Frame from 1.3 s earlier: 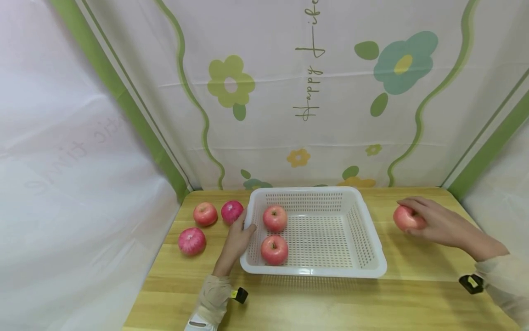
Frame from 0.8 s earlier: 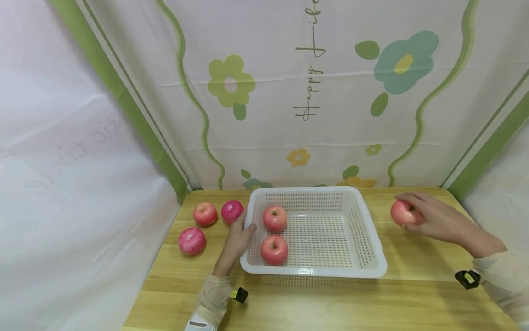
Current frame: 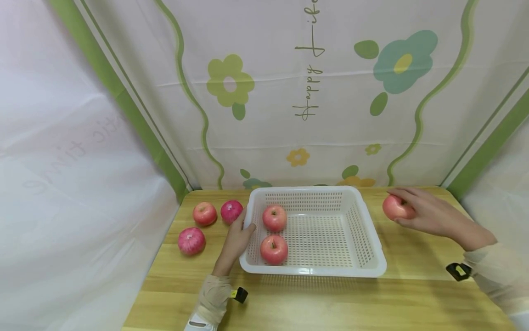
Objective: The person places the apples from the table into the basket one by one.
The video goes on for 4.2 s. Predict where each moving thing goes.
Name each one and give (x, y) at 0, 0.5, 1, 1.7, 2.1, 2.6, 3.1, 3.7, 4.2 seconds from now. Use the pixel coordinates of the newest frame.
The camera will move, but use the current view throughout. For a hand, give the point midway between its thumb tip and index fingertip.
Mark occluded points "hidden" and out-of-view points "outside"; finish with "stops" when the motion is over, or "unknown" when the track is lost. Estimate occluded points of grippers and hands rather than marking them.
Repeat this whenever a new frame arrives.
light red apple: (396, 207) (390, 205) (381, 201) (369, 198) (363, 199) (356, 198) (349, 199) (340, 200) (332, 201)
right hand: (395, 208) (389, 205) (380, 203) (367, 199) (360, 200) (353, 200) (346, 201) (338, 202) (329, 202)

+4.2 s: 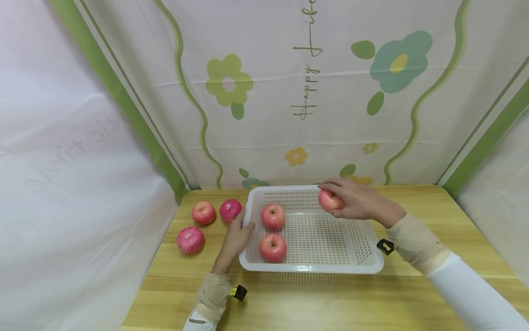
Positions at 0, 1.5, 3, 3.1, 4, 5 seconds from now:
light red apple: (330, 200) (311, 202) (303, 210) (303, 210) (300, 215) (300, 216)
right hand: (327, 200) (307, 204) (298, 212) (297, 212) (295, 217) (295, 219)

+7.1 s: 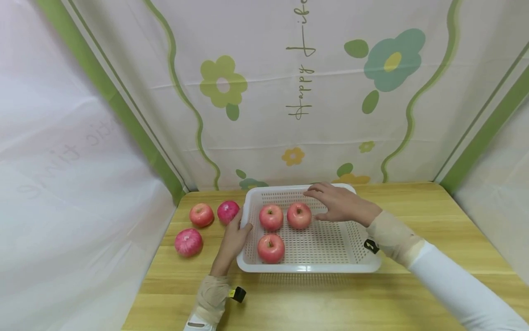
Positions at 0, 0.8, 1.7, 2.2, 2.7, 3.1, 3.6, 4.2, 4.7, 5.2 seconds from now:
left hand: (248, 215) (248, 215) (247, 214) (248, 215) (247, 215) (247, 215) (247, 215) (249, 215) (246, 215) (236, 204)
right hand: (311, 207) (335, 200) (358, 202) (361, 205) (359, 208) stops

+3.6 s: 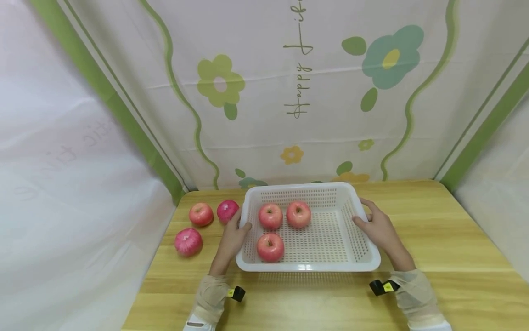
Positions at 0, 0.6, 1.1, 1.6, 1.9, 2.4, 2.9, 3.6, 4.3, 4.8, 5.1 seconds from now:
left hand: (247, 214) (248, 215) (245, 214) (235, 204) (232, 199) (233, 198) (236, 203) (235, 210) stops

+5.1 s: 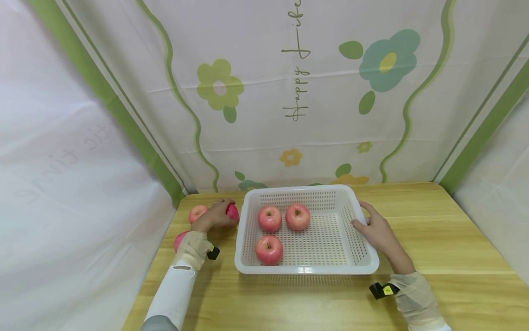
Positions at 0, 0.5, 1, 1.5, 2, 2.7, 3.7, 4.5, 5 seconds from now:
dark magenta apple: (230, 214) (229, 212) (229, 210) (227, 208) (229, 206) (232, 206) (247, 207) (262, 213) (270, 216)
left hand: (233, 214) (232, 212) (232, 210) (231, 209) (233, 207) (237, 207) (252, 210) (268, 216) (275, 220)

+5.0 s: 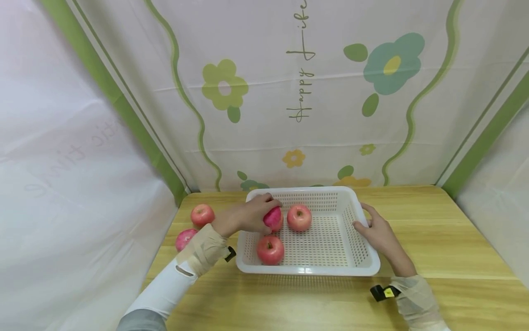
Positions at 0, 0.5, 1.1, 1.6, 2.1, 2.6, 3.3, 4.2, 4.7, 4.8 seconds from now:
dark magenta apple: (272, 216) (279, 220) (286, 226) (290, 230) (295, 233) (299, 235) (302, 242) (306, 247) stops
left hand: (277, 220) (284, 224) (292, 230) (296, 235) (300, 239) (304, 242) (308, 247) (311, 252) stops

